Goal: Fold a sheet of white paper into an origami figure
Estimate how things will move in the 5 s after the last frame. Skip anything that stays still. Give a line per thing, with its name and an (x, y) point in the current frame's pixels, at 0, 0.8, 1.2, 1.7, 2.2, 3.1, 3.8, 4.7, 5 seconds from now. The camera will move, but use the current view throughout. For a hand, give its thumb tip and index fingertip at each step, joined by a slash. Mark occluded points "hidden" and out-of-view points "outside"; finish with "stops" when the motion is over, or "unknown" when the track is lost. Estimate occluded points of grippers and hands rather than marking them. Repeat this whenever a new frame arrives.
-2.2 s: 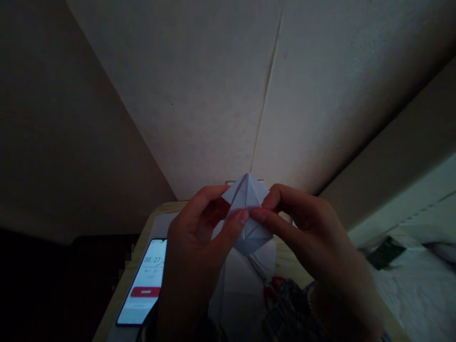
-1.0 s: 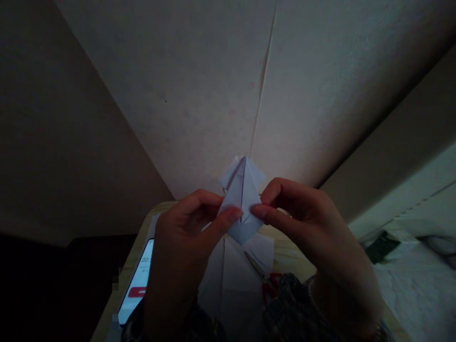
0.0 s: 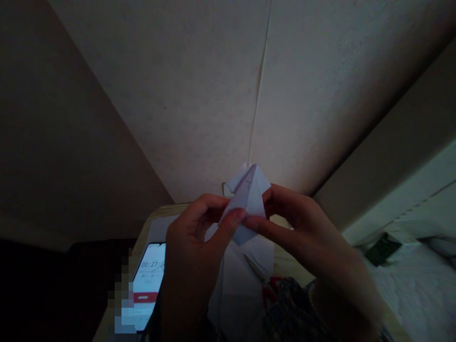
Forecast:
folded white origami paper: (248, 198) (242, 208) (239, 215) (231, 211) (233, 205) (233, 219) (228, 223) (232, 214) (234, 216)
left hand: (243, 206)/(240, 212) (250, 213)/(234, 208) (240, 214)/(227, 219) (230, 205)/(218, 214) (232, 201)/(222, 205) (231, 203)/(225, 208) (220, 197)/(212, 202) (233, 209)/(225, 205) (235, 206)/(223, 204)
right hand: (238, 213)/(252, 220) (226, 226)/(243, 240) (228, 235)/(238, 245) (219, 226)/(227, 234) (224, 222)/(233, 234) (229, 229)/(235, 236) (225, 232)/(233, 242) (225, 227)/(232, 234) (223, 215)/(233, 233)

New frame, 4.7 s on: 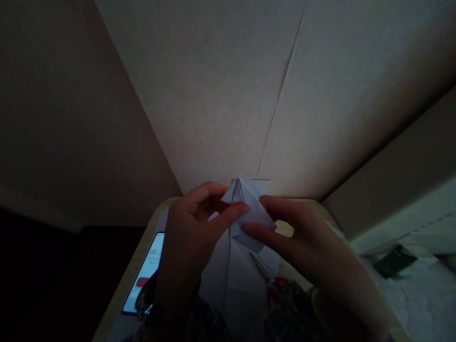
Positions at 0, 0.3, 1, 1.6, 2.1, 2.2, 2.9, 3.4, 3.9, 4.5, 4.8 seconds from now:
folded white origami paper: (247, 212) (250, 214) (265, 200) (261, 191) (256, 216) (256, 222) (253, 209) (269, 227) (265, 223) (253, 229) (235, 206)
left hand: (249, 207)/(241, 202) (251, 204)/(241, 201) (255, 215)/(249, 213) (248, 206)/(240, 209) (254, 225)/(249, 222) (254, 233)/(253, 226) (250, 214)/(244, 207) (265, 226)/(268, 205) (264, 228)/(276, 223) (265, 222)/(267, 216) (240, 197)/(234, 202)
right hand: (239, 224)/(245, 232) (239, 212)/(247, 231) (253, 206)/(267, 224) (258, 204)/(262, 216) (260, 208)/(264, 207) (260, 209)/(269, 212) (272, 200)/(270, 205) (273, 209)/(286, 211) (267, 199)/(284, 211) (264, 204)/(269, 205) (262, 223)/(273, 212)

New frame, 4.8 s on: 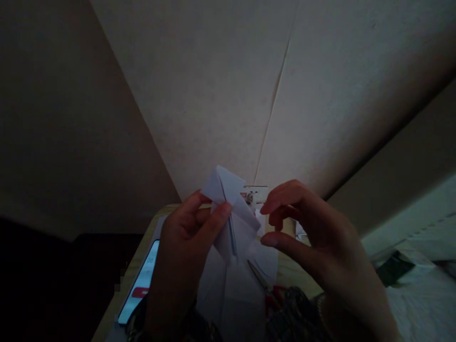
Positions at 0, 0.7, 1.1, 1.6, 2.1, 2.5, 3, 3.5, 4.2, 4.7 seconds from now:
folded white origami paper: (230, 211) (216, 201) (228, 204) (226, 206) (232, 213) (241, 215) (245, 222) (242, 218) (238, 208) (233, 208)
left hand: (235, 202)/(230, 208) (224, 192)/(222, 206) (234, 199)/(230, 201) (232, 203)/(219, 197) (241, 209)/(232, 207) (247, 210)/(247, 213) (258, 219)/(249, 200) (251, 213)/(244, 219) (247, 215)/(244, 213) (243, 211)/(243, 215)
right hand: (256, 228)/(266, 217) (245, 219)/(244, 217) (258, 211)/(261, 218) (256, 217)/(261, 223) (263, 213)/(266, 220) (268, 208)/(277, 223) (272, 205)/(279, 220) (267, 210)/(278, 230) (260, 201)/(273, 219) (258, 203)/(266, 219)

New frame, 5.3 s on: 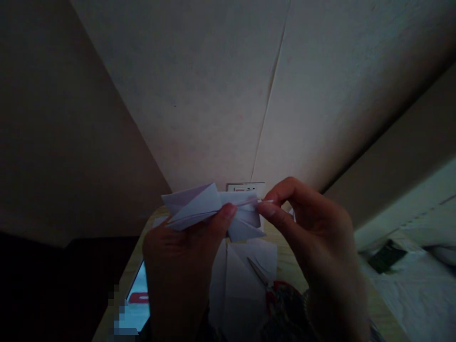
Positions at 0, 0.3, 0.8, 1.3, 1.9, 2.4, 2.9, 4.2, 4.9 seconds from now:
folded white origami paper: (219, 207) (221, 211) (226, 213) (222, 213) (226, 219) (243, 229) (242, 234) (248, 240) (249, 241)
left hand: (232, 207)/(235, 204) (232, 209)/(236, 207) (243, 215)/(243, 212) (237, 211)/(224, 207) (244, 211)/(237, 214) (252, 232)/(247, 211) (248, 236)/(249, 231) (271, 226)/(253, 205) (270, 230)/(254, 203)
right hand: (255, 201)/(265, 212) (256, 199)/(264, 213) (259, 201)/(267, 214) (259, 200)/(264, 213) (252, 209)/(260, 210) (255, 210)/(275, 229) (249, 215)/(256, 229) (266, 207)/(269, 220) (265, 214)/(267, 222)

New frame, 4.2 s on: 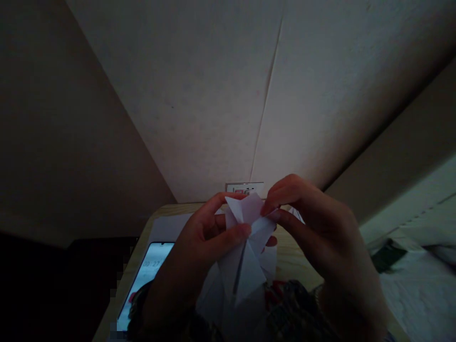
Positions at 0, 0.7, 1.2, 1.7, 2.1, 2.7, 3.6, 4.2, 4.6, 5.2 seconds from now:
folded white origami paper: (246, 237) (247, 238) (247, 231) (245, 227) (244, 227) (242, 225) (244, 226) (243, 227) (243, 224) (236, 206)
left hand: (269, 224)/(251, 203) (268, 228)/(252, 201) (267, 225)/(250, 199) (265, 217)/(248, 199) (263, 219)/(249, 201) (262, 214)/(244, 199) (262, 219)/(249, 200) (262, 217)/(245, 201) (255, 223)/(247, 208) (242, 207)/(217, 178)
right hand: (264, 205)/(266, 218) (263, 211)/(265, 219) (259, 214)/(264, 211) (258, 211)/(267, 216) (282, 196)/(284, 213) (265, 198)/(268, 212) (255, 202)/(266, 210) (255, 201)/(270, 208) (245, 221)/(253, 220) (245, 207)/(257, 215)

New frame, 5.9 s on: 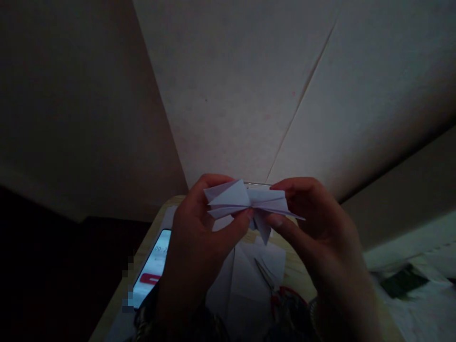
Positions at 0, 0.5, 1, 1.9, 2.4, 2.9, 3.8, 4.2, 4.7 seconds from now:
folded white origami paper: (251, 202) (255, 203) (248, 204) (256, 211) (270, 210) (276, 209) (268, 210) (255, 210) (258, 215)
left hand: (255, 209)/(237, 192) (264, 210)/(251, 192) (259, 209)/(248, 193) (258, 214)/(260, 220) (270, 220)/(262, 197) (269, 217)/(265, 204) (265, 207)/(256, 192) (265, 205)/(244, 179) (267, 215)/(249, 186)
right hand: (260, 212)/(273, 198) (266, 199)/(275, 208) (256, 213)/(261, 225) (261, 218)/(266, 226) (265, 214)/(266, 213) (270, 209)/(274, 219) (283, 203)/(288, 207) (270, 215)/(278, 208) (288, 213)/(289, 210)

